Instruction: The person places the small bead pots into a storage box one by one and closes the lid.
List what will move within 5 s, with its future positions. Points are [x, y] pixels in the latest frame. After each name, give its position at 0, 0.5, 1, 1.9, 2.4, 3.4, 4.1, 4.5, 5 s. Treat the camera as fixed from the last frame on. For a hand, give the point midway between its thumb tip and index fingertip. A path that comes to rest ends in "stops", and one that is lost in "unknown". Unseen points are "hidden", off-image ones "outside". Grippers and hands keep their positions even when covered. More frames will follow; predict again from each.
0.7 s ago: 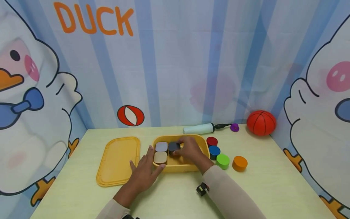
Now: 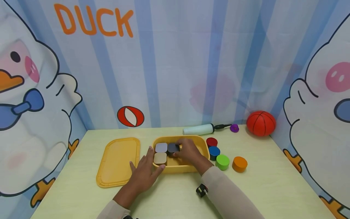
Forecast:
right hand: [174, 147] [175, 146] [181, 141] [196, 142] [207, 144] [230, 149] [234, 154] [233, 157] [233, 159]

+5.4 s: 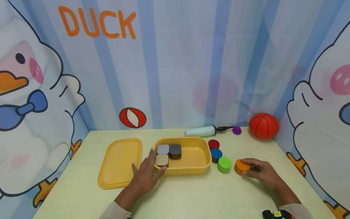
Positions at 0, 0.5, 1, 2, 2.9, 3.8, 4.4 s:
orange round bead pot: [242, 167] [242, 166] [243, 156] [223, 150] [197, 147] [185, 153] [183, 158]
right hand: [236, 161] [236, 161] [238, 151] [219, 147] [196, 145] [184, 150] [182, 155]

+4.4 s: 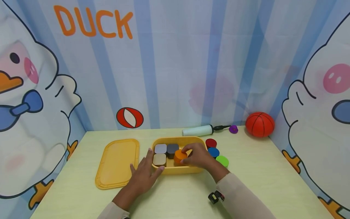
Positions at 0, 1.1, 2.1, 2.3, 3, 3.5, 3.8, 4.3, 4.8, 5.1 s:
orange round bead pot: [180, 157] [174, 161] stops
right hand: [180, 154] [178, 157] [181, 152] [185, 150] [199, 148] [211, 146] [218, 146] [222, 151] [219, 157] [219, 158]

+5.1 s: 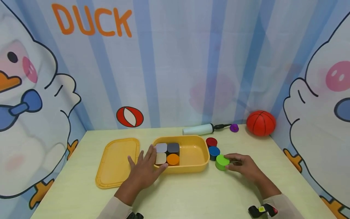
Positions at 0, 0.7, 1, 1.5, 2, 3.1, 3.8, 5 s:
green round bead pot: [222, 162] [222, 162] [222, 163] [222, 159] [220, 153] [197, 147] [190, 149] [186, 150]
right hand: [220, 157] [220, 157] [221, 157] [222, 153] [220, 148] [198, 144] [190, 146] [188, 148]

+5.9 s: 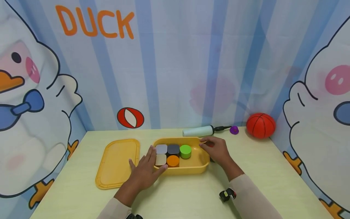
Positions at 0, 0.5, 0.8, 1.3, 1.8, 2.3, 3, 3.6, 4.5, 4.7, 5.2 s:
blue round bead pot: [214, 154] [214, 154] [214, 154] [214, 154] [214, 155] [213, 154] [214, 154] [214, 153] [213, 144] [209, 144] [195, 152]
right hand: [198, 140] [206, 142] [212, 144] [212, 148] [211, 149] [211, 150] [211, 150] [213, 149] [213, 141] [209, 142] [195, 149]

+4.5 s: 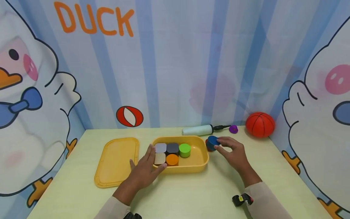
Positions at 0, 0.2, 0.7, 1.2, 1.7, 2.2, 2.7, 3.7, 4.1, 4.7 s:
blue round bead pot: [212, 144] [209, 143] [194, 151] [190, 155] [187, 158] stops
right hand: [212, 140] [209, 141] [195, 148] [190, 151] [188, 155] [188, 156] [189, 156] [199, 141] [206, 140] [206, 141]

